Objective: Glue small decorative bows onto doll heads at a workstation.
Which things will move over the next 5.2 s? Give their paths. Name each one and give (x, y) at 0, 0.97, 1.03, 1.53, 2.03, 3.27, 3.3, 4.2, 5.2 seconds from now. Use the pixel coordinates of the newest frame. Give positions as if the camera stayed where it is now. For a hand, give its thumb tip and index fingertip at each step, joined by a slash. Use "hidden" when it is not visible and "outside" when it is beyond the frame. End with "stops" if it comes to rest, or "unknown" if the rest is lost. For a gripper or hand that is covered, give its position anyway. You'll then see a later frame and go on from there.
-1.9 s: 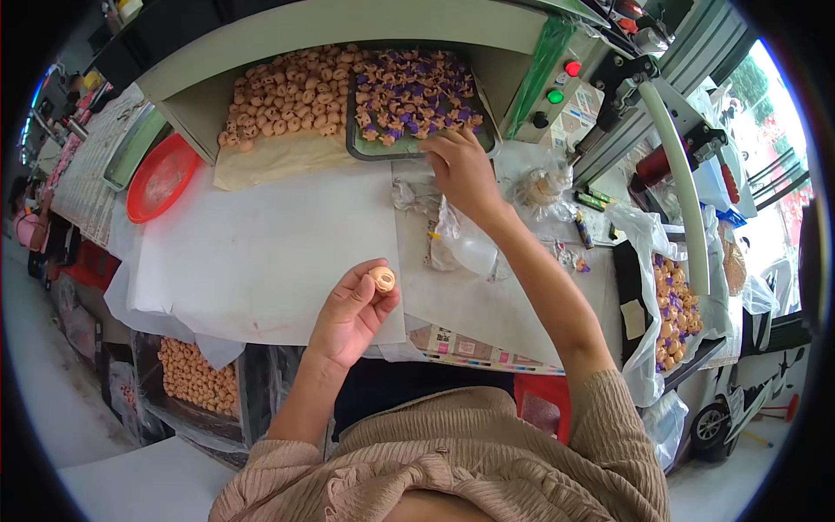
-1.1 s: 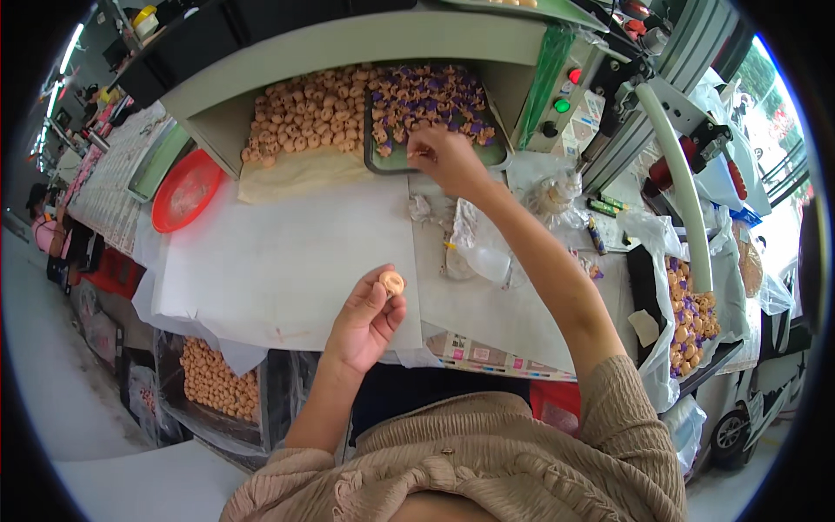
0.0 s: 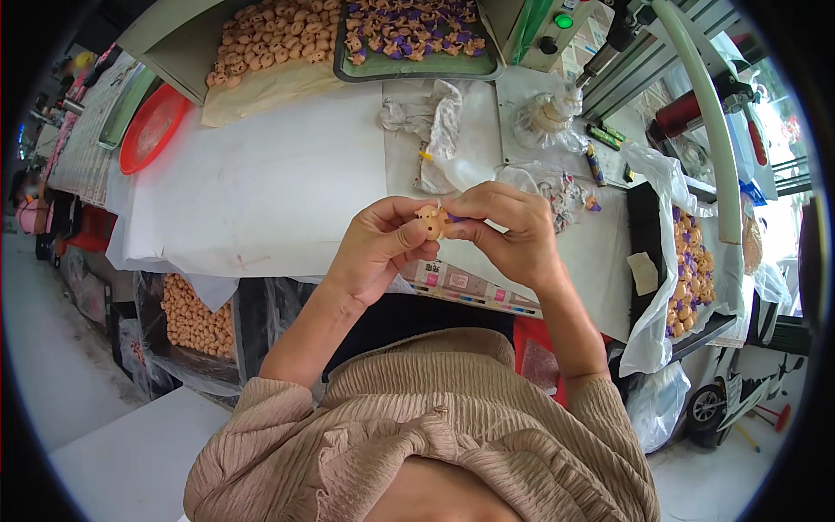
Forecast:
small doll with purple dress: hidden (576, 101) (576, 101) (610, 119) (738, 273) hidden hidden hidden hidden
peach doll head: (431, 223) (433, 204) (423, 202) (468, 203) (534, 206) (609, 127) (608, 126) hidden hidden
purple and peach doll piece: (451, 219) (446, 188) (434, 184) (479, 186) (532, 183) (615, 121) (614, 120) hidden hidden
left hand: (418, 226)/(429, 206) (411, 195)/(431, 185) (400, 194)/(419, 183) (454, 193)/(469, 184) (522, 201)/(528, 185) (603, 133)/(602, 116) (605, 134)/(604, 117) outside outside

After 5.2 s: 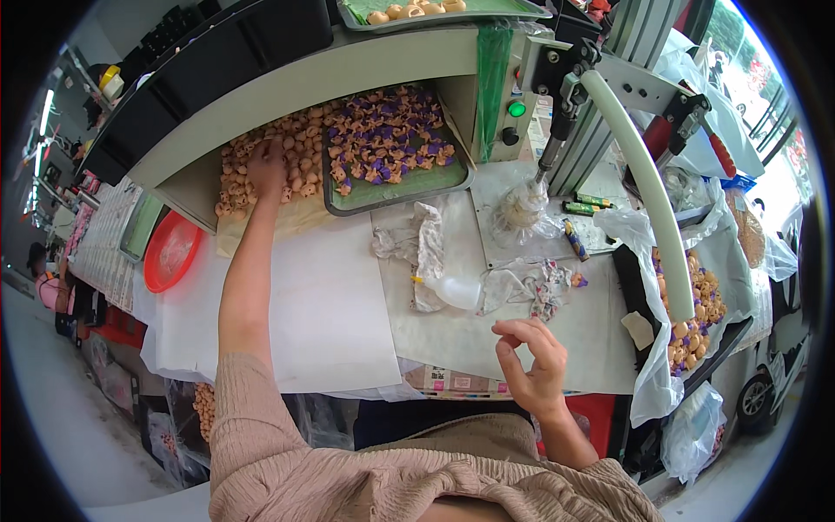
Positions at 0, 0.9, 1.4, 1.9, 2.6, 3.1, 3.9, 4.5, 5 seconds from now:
white glue bottle with yellow nozzle: (455, 291) (475, 297) (520, 341) (515, 344) (513, 348) (513, 352) (507, 349) (503, 351) (504, 357)
peach doll head: hidden (396, 337) (435, 346) stops
peach doll head: hidden (360, 347) (400, 357) (400, 353) stops
handful of peach doll heads: hidden (374, 368) (412, 378) (410, 373) stops
left hand: (283, 143)/(279, 141) (385, 343)/(393, 318) (427, 353)/(431, 331) (425, 347)/(431, 332) stops
right hand: (504, 346)/(503, 326) (459, 343)/(471, 315) (478, 380)/(499, 357) (474, 372)/(492, 353) stops

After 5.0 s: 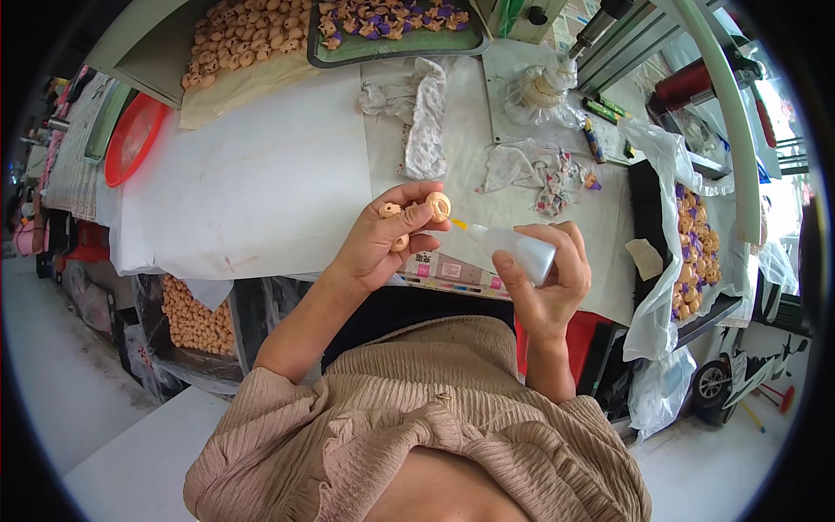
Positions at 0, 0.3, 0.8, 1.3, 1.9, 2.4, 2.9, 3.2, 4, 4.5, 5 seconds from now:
white glue bottle with yellow nozzle: (518, 249) (517, 216) (462, 169) (469, 168) stops
peach doll head: hidden hidden hidden hidden hidden hidden hidden hidden (577, 77) (654, 142) hidden
purple and peach doll piece: hidden hidden hidden hidden hidden hidden hidden hidden (582, 67) (664, 144) hidden
peach doll head: (438, 205) (432, 203) (373, 183) (321, 182) (312, 174) (409, 192) (423, 206) (409, 200) (388, 193) (479, 204) (542, 164)
purple and peach doll piece: hidden hidden hidden hidden (360, 21) (429, 177) (438, 192) (428, 190) (380, 169) (477, 177) (542, 137)
peach doll head: (389, 211) (382, 211) (317, 201) (295, 200) (270, 199) (355, 205) (370, 212) (353, 213) (330, 206) hidden hidden
handful of peach doll heads: (398, 243) (393, 241) (331, 231) (285, 234) (286, 228) (365, 244) hidden hidden (348, 246) (442, 252) (493, 201)
left hand: (425, 205)/(438, 187) (417, 202)/(429, 183) (352, 191)/(370, 162) (293, 189)/(317, 160) (289, 183)/(314, 160) (393, 196)/(410, 175) (413, 207)/(418, 188) (387, 194)/(409, 190) (369, 197)/(397, 175) (459, 200)/(485, 184) (526, 154)/(537, 145)
right hand: (495, 254)/(523, 231) (502, 219)/(529, 204) (457, 163)/(472, 143) outside (358, 33)/(352, 21) (429, 187)/(435, 164) (445, 201)/(445, 183) (476, 154)/(464, 148) (672, 41)/(668, 26) (649, 159)/(645, 138) (724, 286)/(732, 267)

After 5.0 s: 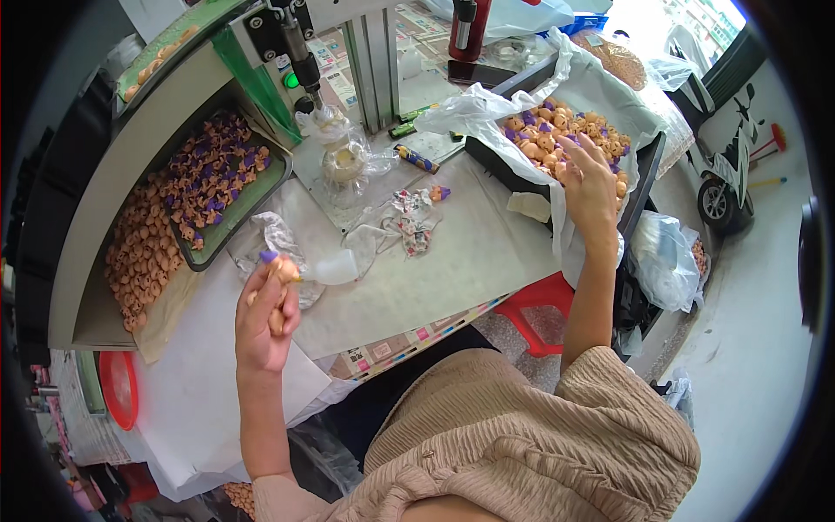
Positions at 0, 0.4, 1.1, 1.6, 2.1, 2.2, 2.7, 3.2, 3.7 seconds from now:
white glue bottle with yellow nozzle: (331, 269) (331, 269) (331, 269) (331, 269) (332, 260) (331, 264) (366, 245) (384, 246) (381, 273)
long pale green press lever: hidden hidden hidden (451, 27) (378, 47) stops
peach doll head: (286, 270) (324, 158) (340, 154) hidden hidden hidden hidden hidden hidden
purple and peach doll piece: (269, 257) (317, 152) (336, 146) hidden hidden hidden hidden hidden hidden
peach doll head: hidden hidden hidden (258, 237) (258, 302) (256, 315) (266, 337) (269, 331) (273, 333)
handful of peach doll heads: (277, 320) (296, 174) (302, 177) (263, 270) (260, 345) (256, 356) (271, 375) (275, 368) (278, 371)
left hand: (270, 276)/(281, 257) (326, 156)/(327, 154) (328, 162)/(315, 160) (240, 221)/(258, 227) (241, 310)/(248, 291) (242, 320)/(246, 300) (262, 343)/(260, 322) (264, 336)/(266, 317) (269, 342)/(268, 322)
right hand: (573, 161)/(565, 138) (499, 177)/(489, 162) (303, 51)/outside unknown

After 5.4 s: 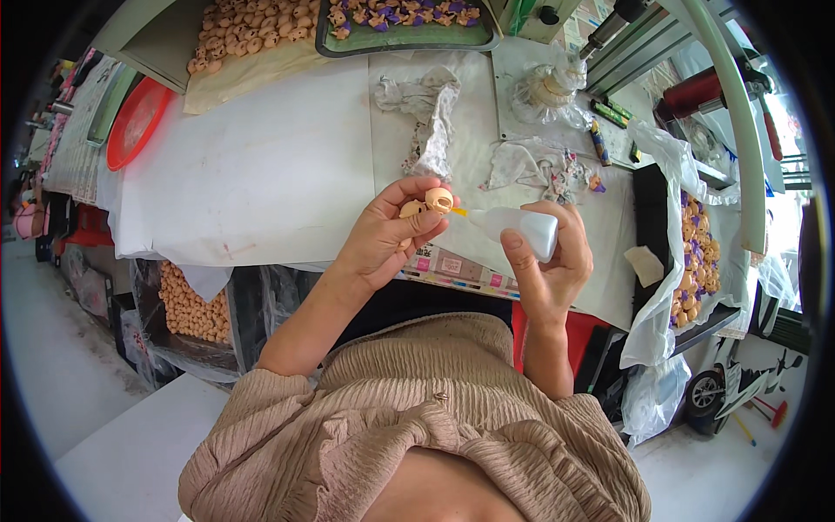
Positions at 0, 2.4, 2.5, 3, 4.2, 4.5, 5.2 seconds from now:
white glue bottle with yellow nozzle: (519, 230) (465, 155) stops
peach doll head: hidden hidden hidden hidden hidden (574, 67) (647, 132)
purple and peach doll piece: hidden hidden hidden hidden hidden (578, 57) (659, 133)
peach doll head: (440, 200) (271, 175) (272, 172) (371, 209) (375, 210) (389, 218) (437, 199)
purple and peach doll piece: hidden (315, 4) (307, 17) (389, 209) (385, 188) (396, 193) (426, 172)
handful of peach doll heads: (411, 213) (248, 241) (248, 238) (336, 247) (336, 259) (344, 268) (398, 251)
left hand: (436, 215)/(436, 183) (251, 188)/(278, 160) (252, 186)/(278, 158) (354, 217)/(374, 186) (361, 206)/(380, 191) (369, 217)/(393, 197) (430, 196)/(444, 170)
right hand: (503, 232)/(527, 214) (320, 14)/(314, 1) (315, 27)/(309, 13) (399, 225)/(391, 196) unknown

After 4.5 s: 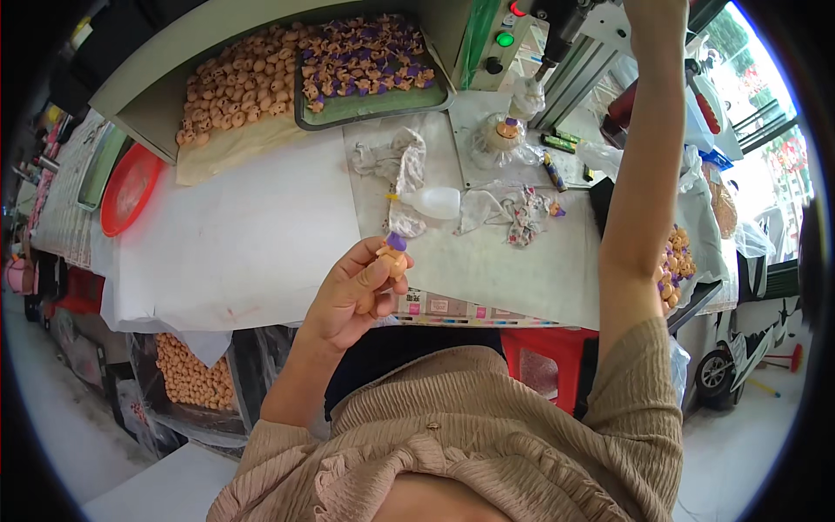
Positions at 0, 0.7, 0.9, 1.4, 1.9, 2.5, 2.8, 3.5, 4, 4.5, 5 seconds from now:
white glue bottle with yellow nozzle: (434, 202) (434, 202) (434, 202) (434, 202) (434, 202) (434, 202) (434, 202) (437, 201) (485, 218) (492, 257) (481, 260)
long pale green press lever: hidden hidden hidden hidden hidden hidden (709, 109) (655, 103) stops
peach doll head: (508, 130) (576, 159) hidden hidden hidden hidden hidden hidden hidden hidden hidden
purple and peach doll piece: (510, 123) (586, 157) (698, 238) hidden hidden hidden hidden hidden hidden hidden hidden
peach doll head: (393, 261) (424, 244) (430, 239) (531, 158) (541, 142) (537, 141) hidden hidden hidden hidden hidden
purple and peach doll piece: (395, 243) (413, 225) (422, 219) (526, 140) (545, 133) (539, 135) hidden hidden hidden hidden hidden
handful of peach doll heads: (364, 301) (401, 285) (407, 278) hidden hidden hidden hidden (389, 220) (379, 261) (397, 267) (397, 263)
left hand: (379, 262)/(393, 246) (419, 242)/(426, 221) (420, 240)/(432, 219) (529, 159)/(524, 152) (548, 146)/(536, 129) (546, 153)/(534, 133) (533, 148)/(526, 132) (386, 181)/(412, 170) (367, 236)/(385, 226) (394, 247)/(400, 239) (398, 255)/(403, 234)

